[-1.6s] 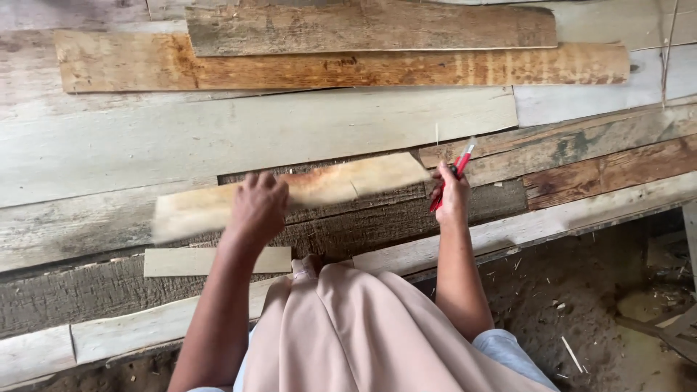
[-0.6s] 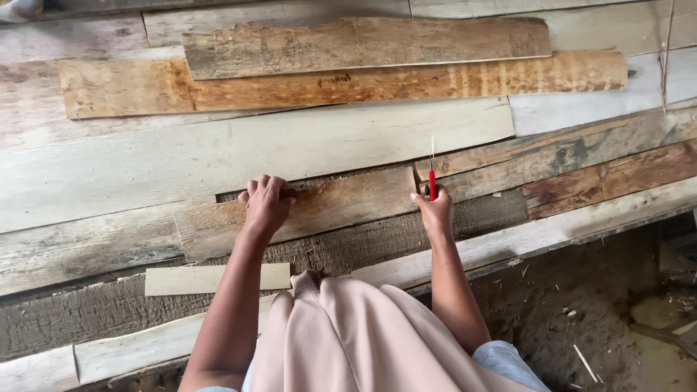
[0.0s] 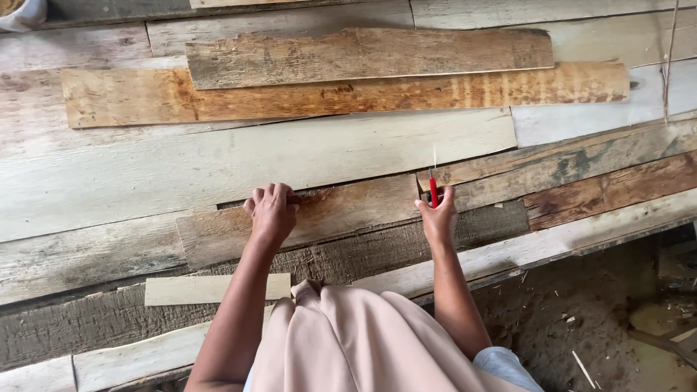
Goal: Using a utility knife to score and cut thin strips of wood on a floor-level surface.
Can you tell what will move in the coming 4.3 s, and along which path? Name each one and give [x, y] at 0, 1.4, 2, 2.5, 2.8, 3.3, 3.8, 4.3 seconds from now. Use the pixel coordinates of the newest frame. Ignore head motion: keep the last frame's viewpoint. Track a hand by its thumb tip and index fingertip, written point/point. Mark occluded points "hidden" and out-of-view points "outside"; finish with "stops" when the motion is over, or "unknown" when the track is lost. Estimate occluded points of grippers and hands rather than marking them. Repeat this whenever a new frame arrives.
red utility knife: [433, 189] [435, 192] [435, 192] [435, 193] [436, 191] [433, 192] [355, 198] [320, 197]
short tan wood strip with reddish stain: [300, 219] [305, 222] [308, 221] [309, 220] [308, 221] [311, 220] [308, 216] [336, 203]
weathered grey-beige wood strip: [87, 257] [87, 257] [87, 257] [87, 257] [87, 257] [87, 257] [87, 257] [39, 256]
left hand: [296, 210]/[288, 198] [323, 228]/[308, 196] [336, 247]/[311, 195] [332, 242]/[312, 194] [331, 240]/[317, 193] [333, 239]/[318, 194] [334, 238]/[313, 189] [199, 236]/[186, 210]
right hand: [418, 201]/[434, 192] [419, 206]/[430, 193] [421, 206]/[432, 193] [421, 207]/[432, 194] [422, 206]/[432, 193] [420, 206]/[433, 193] [343, 205]/[346, 198] [328, 208]/[325, 195]

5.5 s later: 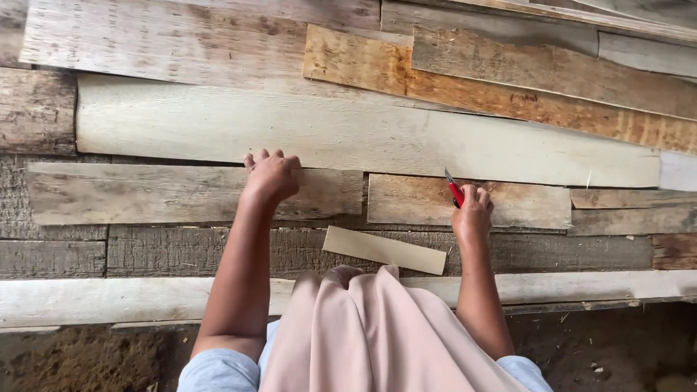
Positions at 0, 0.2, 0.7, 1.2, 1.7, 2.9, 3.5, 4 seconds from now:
red utility knife: [455, 191] [454, 189] [455, 194] [463, 192] [501, 195] [491, 193] [477, 193] [474, 192]
short tan wood strip with reddish stain: [468, 204] [469, 201] [457, 199] [454, 197] [453, 197] [442, 191] [431, 190] [428, 189]
weathered grey-beige wood strip: [196, 193] [199, 197] [204, 200] [205, 200] [216, 199] [242, 189] stops
left hand: [285, 176]/[294, 171] [342, 199]/[345, 169] [371, 220]/[376, 177] [368, 218]/[375, 176] [367, 217]/[375, 177] [404, 211]/[427, 187] [406, 211]/[416, 187] [410, 204]/[413, 186]
right hand: [459, 207]/[463, 192] [460, 204]/[462, 190] [454, 203]/[457, 185] [464, 204]/[467, 183] [495, 203]/[507, 186] [489, 203]/[499, 179] [480, 205]/[491, 177] [480, 205]/[485, 178]

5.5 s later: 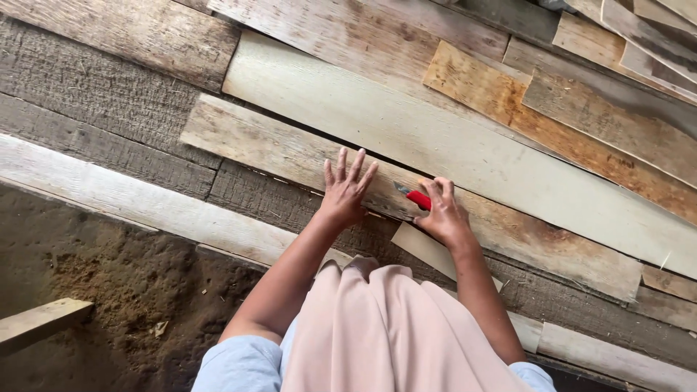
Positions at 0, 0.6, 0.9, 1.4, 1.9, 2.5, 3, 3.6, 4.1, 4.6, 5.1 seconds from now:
red utility knife: [417, 198] [421, 207] [423, 221] [411, 228] [482, 219] [548, 192] [582, 168] [633, 156] [649, 205] [531, 203] [430, 188]
weathered grey-beige wood strip: [310, 160] [312, 161] [322, 156] [330, 163] [378, 161] [508, 113] [512, 191] stops
long orange wood strip: [583, 149] [583, 149] [583, 149] [583, 149] [583, 149] [583, 149] [583, 149] [651, 150] [526, 117] [406, 178] [369, 195]
left hand: [362, 212]/[373, 165] [361, 210]/[378, 167] [364, 210]/[382, 165] [364, 202]/[381, 160] [393, 168]/[407, 165] [459, 139]/[478, 127] [435, 78]/[424, 45] [433, 57]/[441, 54] [419, 69]/[427, 76] [271, 105]/[275, 109] [284, 178]/[243, 173]
right hand: [418, 221]/[421, 181] [419, 223]/[426, 186] [426, 234]/[432, 209] [414, 237]/[426, 215] [465, 218]/[497, 207] [532, 194]/[552, 183] [574, 152]/[580, 151] [626, 139]/[634, 142] [630, 184]/[645, 186] [517, 219]/[519, 205] [426, 204]/[426, 188]

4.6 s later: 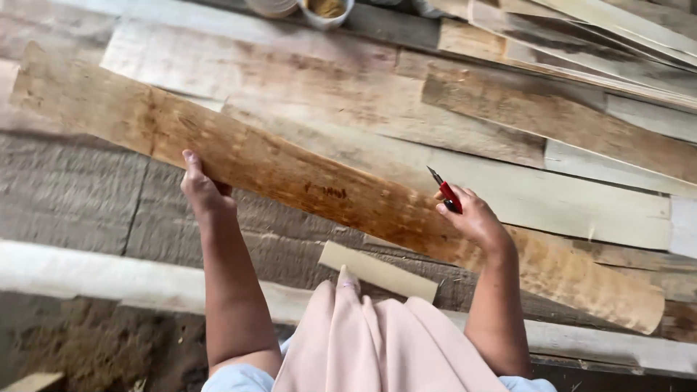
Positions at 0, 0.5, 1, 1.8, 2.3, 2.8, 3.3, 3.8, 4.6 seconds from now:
red utility knife: [448, 193] [363, 196] [363, 240] [380, 242] [377, 244] [373, 248] [376, 244] [375, 237] [372, 236]
long orange wood strip: [332, 191] [296, 225] [251, 216] [235, 226] [221, 228] [228, 216] [233, 209] [232, 211] [218, 220]
left hand: [186, 148]/[198, 151] [230, 211]/[191, 213] [238, 202]/[231, 204] [222, 207]/[226, 207] [251, 209]/[238, 210] [334, 233]/[335, 190] [332, 241]/[335, 190] [318, 241]/[335, 194] [318, 235]/[332, 197]
right hand: [437, 209]/[440, 197] [362, 211]/[360, 197] [368, 255]/[366, 224] [396, 250]/[384, 224] [400, 248]/[382, 225] [401, 253]/[382, 230] [401, 254]/[385, 230] [379, 252]/[381, 220] [378, 254]/[378, 221]

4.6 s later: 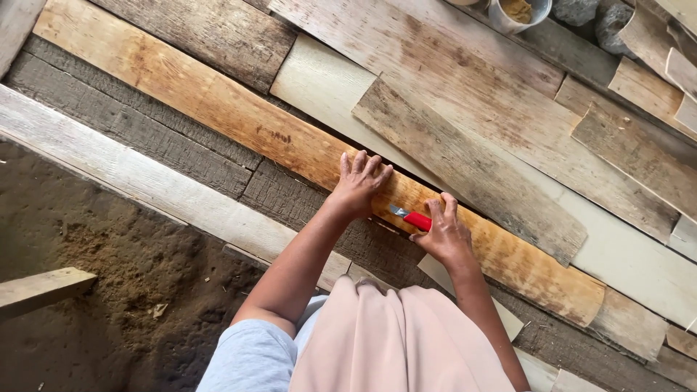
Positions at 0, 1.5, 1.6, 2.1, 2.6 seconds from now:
red utility knife: [415, 219] [409, 224] [409, 225] [420, 242] [424, 269]
long orange wood strip: [316, 155] [300, 158] [299, 160] [306, 164] [336, 173]
left hand: [363, 201]/[388, 169] [346, 214]/[376, 169] [346, 212]/[376, 170] [368, 217]/[393, 181] [404, 228]/[425, 200]
right hand: [416, 237]/[426, 205] [412, 237]/[422, 207] [412, 238]/[421, 207] [425, 253]/[433, 243] [439, 281]/[438, 269]

